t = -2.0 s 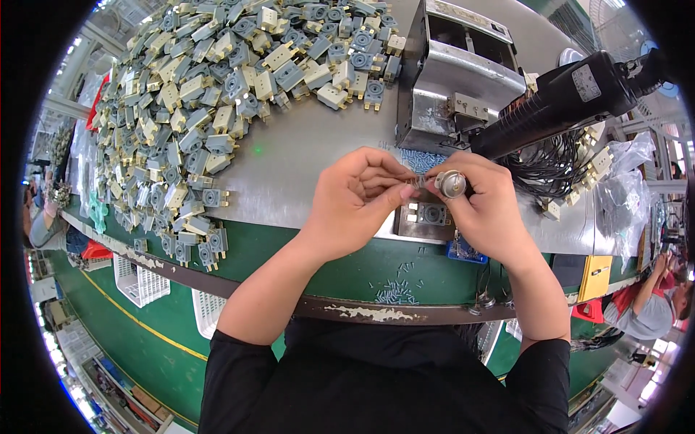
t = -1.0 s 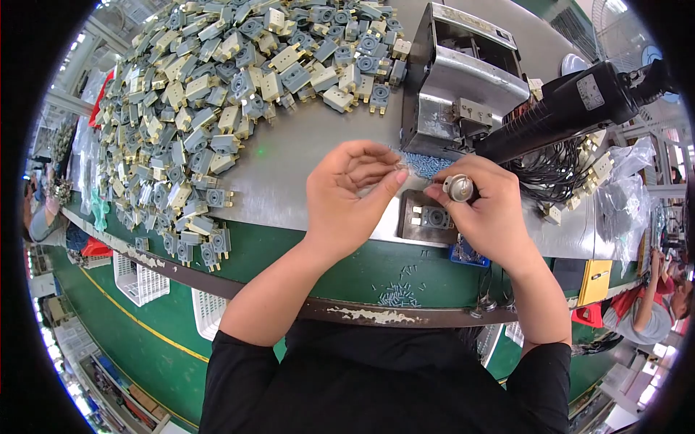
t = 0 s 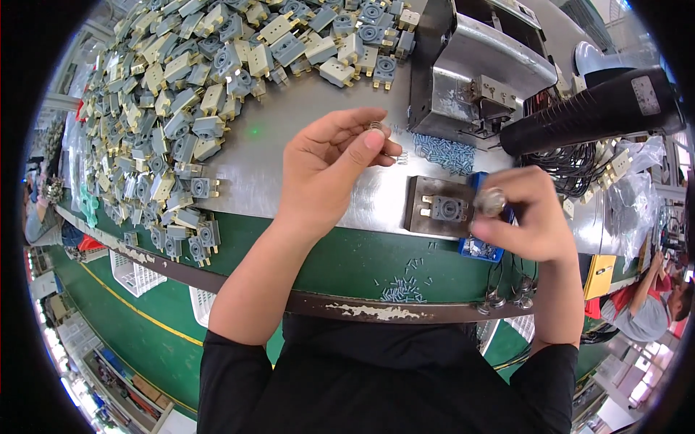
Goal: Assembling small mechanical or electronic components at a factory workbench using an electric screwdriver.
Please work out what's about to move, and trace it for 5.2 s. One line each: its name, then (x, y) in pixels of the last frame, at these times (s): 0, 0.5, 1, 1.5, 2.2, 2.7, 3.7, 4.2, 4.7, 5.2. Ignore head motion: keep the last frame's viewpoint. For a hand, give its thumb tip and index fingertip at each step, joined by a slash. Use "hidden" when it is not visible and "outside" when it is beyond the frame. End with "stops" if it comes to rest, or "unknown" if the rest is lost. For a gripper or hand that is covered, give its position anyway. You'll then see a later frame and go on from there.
black electric screwdriver: (592, 112) (592, 112) (592, 112) (592, 112) (592, 112) (592, 112) (592, 112) (592, 112) (595, 110) (602, 76)
round metal capsule with black lead: (491, 202) (519, 204) (479, 190) (448, 207) (444, 210) (438, 205) (447, 207) (444, 208) stops
small metal spring: (377, 128) (445, 206) hidden hidden hidden hidden hidden hidden hidden hidden
left hand: (369, 126)/(382, 118) (433, 213)/(440, 197) (436, 223)/(443, 200) (439, 224)/(447, 189) (438, 225)/(450, 196) (434, 220)/(449, 192) (439, 221)/(445, 196) (442, 224)/(453, 194) (438, 223)/(455, 201) (439, 229)/(455, 204)
right hand: (471, 223)/(494, 217) (538, 208)/(516, 211) (505, 208)/(493, 197) (478, 213)/(472, 205) (475, 223)/(468, 210) (485, 207)/(467, 194) (472, 213)/(465, 203) (465, 205)/(469, 180) (641, 155)/(569, 54) unknown

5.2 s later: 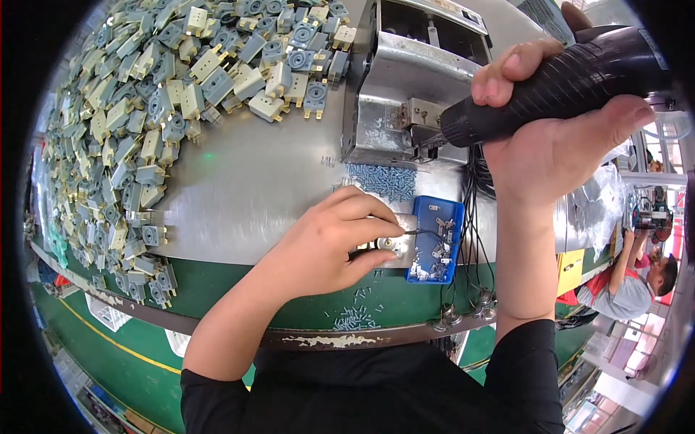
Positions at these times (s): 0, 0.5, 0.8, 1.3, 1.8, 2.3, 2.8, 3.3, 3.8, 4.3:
black electric screwdriver: (559, 87) (547, 80) (552, 83) (557, 85) (556, 82) (560, 86) (562, 87) (556, 84) (551, 81) (545, 211)
right hand: (647, 86)/(543, 31) (633, 87)/(546, 19) (644, 146)/outside (649, 153)/outside (642, 146)/(530, 2) (646, 145)/(536, 3) (653, 150)/(540, 5) unknown

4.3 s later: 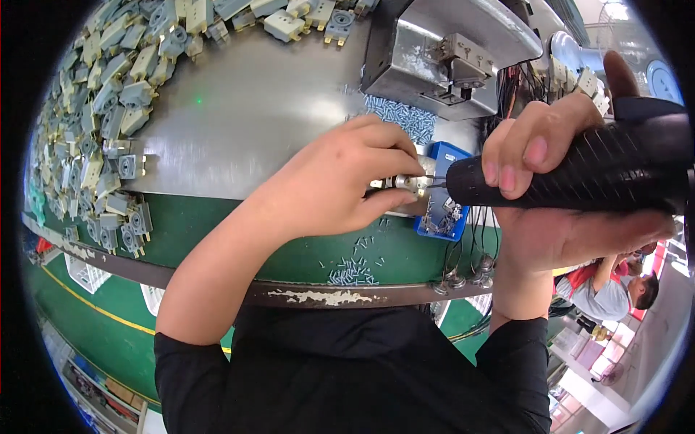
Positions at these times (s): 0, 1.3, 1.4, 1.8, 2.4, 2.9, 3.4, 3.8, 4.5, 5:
black electric screwdriver: (581, 168) (559, 199) (559, 199) (604, 151) (588, 57) (598, 50) (560, 141) (550, 147) (545, 178) (572, 96)
right hand: (658, 282)/(551, 137) (601, 313)/(583, 108) (595, 316)/(581, 111) (679, 270)/(615, 70) unknown

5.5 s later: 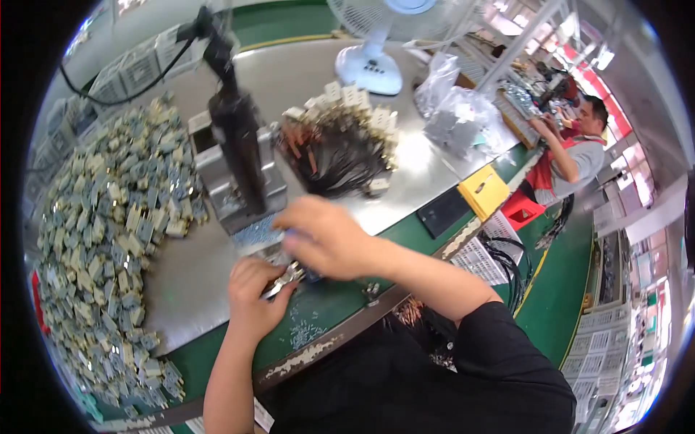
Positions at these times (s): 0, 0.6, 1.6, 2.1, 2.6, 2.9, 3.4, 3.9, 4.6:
round metal capsule with black lead: (289, 276) (271, 266) hidden hidden hidden hidden hidden hidden hidden
grey and cream switch housing: (280, 283) (264, 269) (350, 95) (383, 121) stops
round metal capsule with black lead: hidden hidden (404, 267) (404, 267) (374, 229) (412, 210) (262, 275) (272, 263) (293, 264)
left hand: (290, 283)/(280, 274) (270, 274)/(253, 261) (287, 296)/(271, 291) (305, 300)/(291, 294) (299, 297)/(290, 292) (300, 296)/(291, 291) (277, 263)/(269, 265) (267, 260)/(261, 261) (280, 255)/(292, 243)
right hand: (291, 249)/(280, 219) (290, 275)/(282, 253) (334, 118)/(339, 110) (370, 238)/(367, 238) (390, 228)/(389, 214) (411, 227)/(393, 210) (284, 235)/(280, 218) (291, 257)/(283, 249) (298, 244)/(295, 241)

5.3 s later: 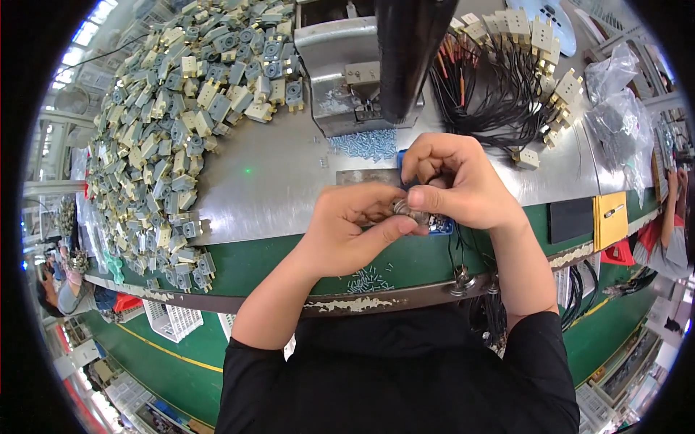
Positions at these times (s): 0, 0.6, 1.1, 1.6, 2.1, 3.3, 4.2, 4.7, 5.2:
round metal capsule with black lead: (407, 208) (379, 167) (392, 163) (435, 189) (417, 192) (445, 175) (425, 180) (465, 176) (493, 196)
grey and cream switch housing: hidden hidden hidden hidden (271, 167) (303, 193) (370, 194) stops
left hand: (407, 225)/(414, 205) (379, 174)/(377, 155) (381, 176)/(385, 152) (262, 142)/(257, 122) (284, 189)/(272, 147) (317, 195)/(315, 163) (379, 212)/(375, 178) (305, 165)/(294, 140) (315, 170)/(310, 153)
right hand: (402, 200)/(416, 191) (417, 192)/(384, 158) (424, 194)/(396, 157) (436, 213)/(434, 193) (424, 210)/(427, 195) (450, 180)/(429, 173) (432, 179)/(412, 164) (433, 183)/(439, 174) (452, 192)/(441, 189)

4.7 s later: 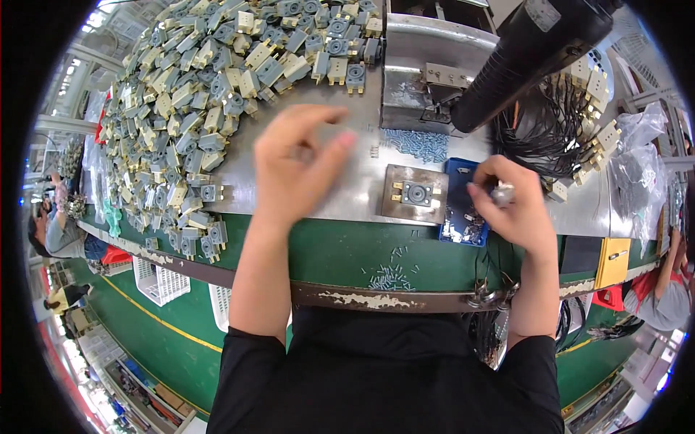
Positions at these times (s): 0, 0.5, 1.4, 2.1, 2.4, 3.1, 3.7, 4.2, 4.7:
round metal capsule with black lead: (502, 194) (522, 215) (509, 203) (504, 202) (505, 203) (506, 205) (459, 164) (441, 180) (439, 171)
small metal spring: hidden hidden hidden hidden hidden (352, 135) (424, 192) (423, 196) (417, 193)
left hand: (361, 150)/(357, 122) (363, 158)/(361, 139) (388, 163)/(393, 151) (381, 166)/(381, 148) (360, 159)/(357, 138) (359, 148)/(362, 131) (412, 206)/(422, 186) (412, 209)/(417, 188) (431, 210)/(434, 160)
right hand: (476, 194)/(484, 187) (492, 208)/(484, 202) (521, 219)/(501, 207) (509, 222)/(495, 206) (512, 222)/(496, 206) (511, 227)/(495, 207) (476, 185)/(475, 173) (469, 187)/(464, 175) (466, 185)/(463, 171)

